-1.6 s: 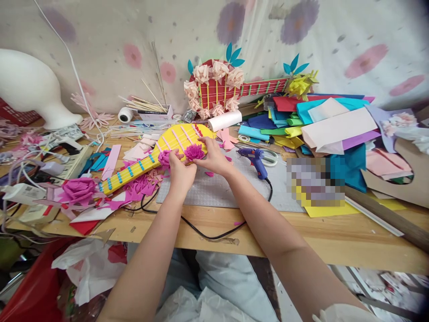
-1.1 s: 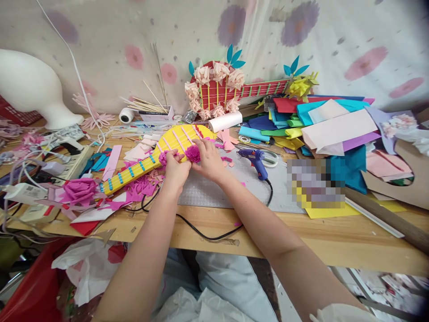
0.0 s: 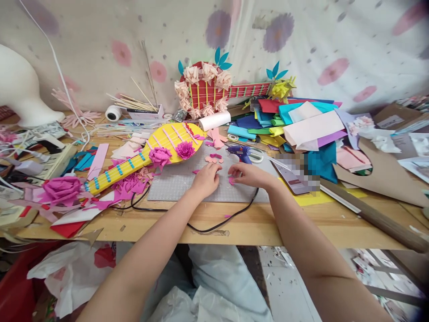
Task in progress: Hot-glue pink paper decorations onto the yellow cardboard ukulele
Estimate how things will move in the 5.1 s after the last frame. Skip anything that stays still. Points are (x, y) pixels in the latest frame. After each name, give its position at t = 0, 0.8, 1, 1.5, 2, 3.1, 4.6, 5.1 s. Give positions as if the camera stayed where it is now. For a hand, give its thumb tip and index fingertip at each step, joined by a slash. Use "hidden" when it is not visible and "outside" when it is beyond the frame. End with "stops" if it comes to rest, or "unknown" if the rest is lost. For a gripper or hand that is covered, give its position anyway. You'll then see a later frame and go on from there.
small pink paper petal: (232, 181) (208, 168) (210, 166) (210, 162) (205, 164) (205, 164) (210, 162) (211, 158)
left hand: (214, 177)/(223, 171) (210, 172)/(207, 162) (208, 173)/(208, 163) (211, 166)/(207, 161) (209, 164)/(203, 162) (208, 163)/(200, 161) (212, 163)/(210, 162) (212, 162)/(207, 161)
right hand: (232, 180)/(228, 176) (208, 167)/(212, 163) (212, 163)/(215, 161) (209, 162)/(213, 160) (246, 163)/(254, 165) (229, 165)/(236, 168) (235, 156)/(241, 163) (243, 167)/(255, 167)

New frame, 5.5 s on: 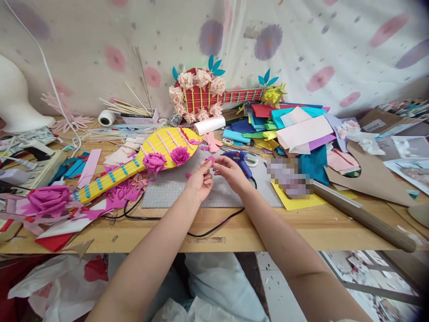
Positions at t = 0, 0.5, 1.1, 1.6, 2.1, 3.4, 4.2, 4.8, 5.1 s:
small pink paper petal: (210, 160) (209, 160) (209, 151) (192, 149) (188, 151) (188, 150) hidden hidden hidden
left hand: (213, 160)/(209, 163) (209, 161)/(208, 163) (194, 159)/(187, 134) (183, 152)/(178, 136) (183, 153)/(179, 140) (183, 153)/(181, 142) (184, 153)/(181, 142) (177, 137)/(172, 125) (203, 151)/(206, 144)
right hand: (213, 164)/(213, 162) (209, 162)/(212, 165) (211, 157)/(213, 154) (194, 153)/(192, 149) (191, 155)/(189, 151) (189, 159)/(186, 148) (190, 161)/(192, 149) (199, 156)/(201, 146) (212, 166)/(213, 164)

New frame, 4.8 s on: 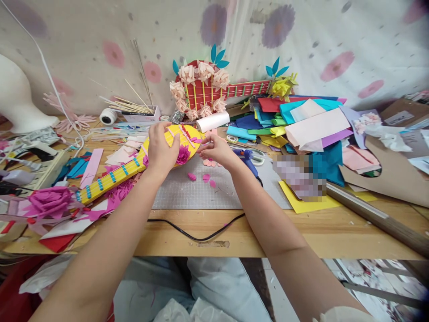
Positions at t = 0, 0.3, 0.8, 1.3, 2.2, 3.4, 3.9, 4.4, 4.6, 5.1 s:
blue hot glue gun: (246, 158) (246, 158) (246, 158) (246, 158) (246, 158) (246, 158) (246, 158) (241, 156) (243, 154) (233, 166)
small pink paper petal: hidden hidden hidden (186, 175) (210, 173) (209, 167) (205, 172) stops
left hand: (177, 136)/(171, 124) (204, 151)/(207, 143) (200, 176)/(202, 174) (141, 159)/(143, 160) (209, 179)/(210, 169) (211, 175)/(206, 165) (209, 174)/(203, 168) (205, 172)/(199, 168) (203, 172)/(196, 167) (204, 173)/(195, 166)
right hand: (201, 155)/(203, 145) (214, 166)/(216, 163) (225, 177)/(227, 179) (187, 170)/(189, 168) (212, 179)/(215, 180) (207, 171)/(212, 161) (220, 168)/(224, 164) (234, 160)/(241, 161) (232, 159)/(234, 163) (226, 172)/(234, 177)

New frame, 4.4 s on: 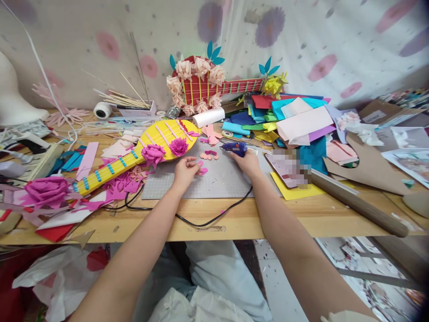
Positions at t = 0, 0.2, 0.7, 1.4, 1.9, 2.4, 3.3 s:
blue hot glue gun: (237, 148) (238, 146) (229, 157) (228, 157) (227, 156) (244, 144) (238, 149)
right hand: (230, 153)/(236, 154) (228, 151)/(229, 155) (222, 162)/(230, 168) (221, 162)/(229, 170) (220, 162)/(227, 169) (236, 147)/(237, 152) (206, 166)/(208, 162)

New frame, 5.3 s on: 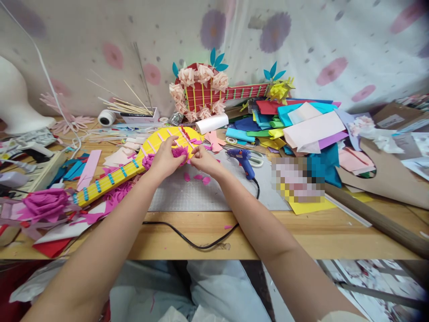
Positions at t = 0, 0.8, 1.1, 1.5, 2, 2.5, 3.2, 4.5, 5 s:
small pink paper petal: (198, 177) (198, 177) (198, 177) (198, 177) (198, 177) (203, 178) (210, 178) (205, 174) (198, 173)
left hand: (185, 156)/(180, 138) (184, 156)/(179, 140) (188, 158)/(183, 140) (185, 160)/(184, 138) (185, 161)/(184, 141) (197, 159)/(203, 154) (197, 175)/(197, 176) (205, 178)/(204, 169) (200, 174)/(202, 173)
right hand: (191, 162)/(193, 154) (189, 154)/(192, 149) (191, 154)/(192, 149) (191, 153)/(192, 148) (194, 152)/(195, 146) (211, 173)/(213, 175) (207, 179)/(211, 173) (209, 174)/(210, 173) (246, 162)/(251, 162)

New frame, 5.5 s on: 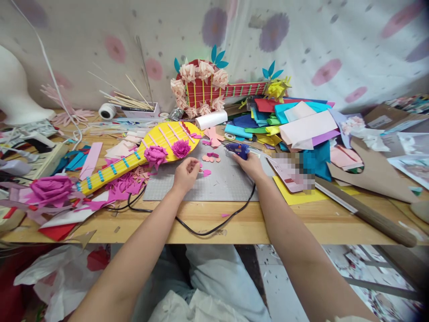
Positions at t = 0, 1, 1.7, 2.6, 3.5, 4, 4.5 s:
blue hot glue gun: (239, 150) (223, 160) (223, 159) (222, 161) (237, 150) (235, 147) (235, 147)
small pink paper petal: (197, 165) (197, 164) (197, 163) (197, 164) (151, 158) (146, 152) hidden
left hand: (200, 163)/(199, 164) (196, 162)/(194, 163) (197, 162)/(195, 163) (196, 162)/(195, 163) (157, 149)/(154, 150) (152, 152)/(144, 147) unknown
right hand: (234, 152)/(236, 157) (217, 167)/(222, 169) (218, 166)/(222, 169) (218, 169)/(221, 169) (232, 156)/(238, 155) (216, 163)/(224, 157) (172, 152)/(174, 131)

